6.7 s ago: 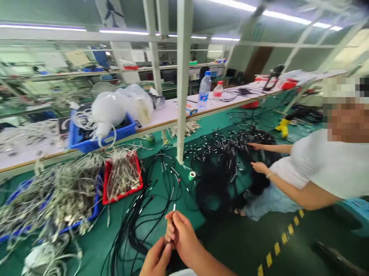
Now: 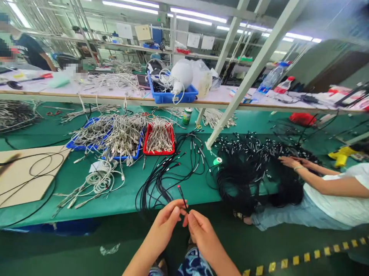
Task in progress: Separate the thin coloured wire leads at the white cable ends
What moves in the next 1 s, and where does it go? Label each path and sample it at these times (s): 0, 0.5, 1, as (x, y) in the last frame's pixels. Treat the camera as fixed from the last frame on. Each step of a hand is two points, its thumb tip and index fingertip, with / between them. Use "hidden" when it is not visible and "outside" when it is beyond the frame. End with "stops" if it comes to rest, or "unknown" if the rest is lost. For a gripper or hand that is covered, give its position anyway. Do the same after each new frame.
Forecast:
black cable with red tip and white label: (187, 210) (228, 186) (251, 170)
left hand: (178, 208)/(184, 204) (219, 167)/(223, 171) (252, 167)/(256, 171)
right hand: (188, 213)/(185, 228) (232, 191)/(224, 200) (254, 172)/(244, 177)

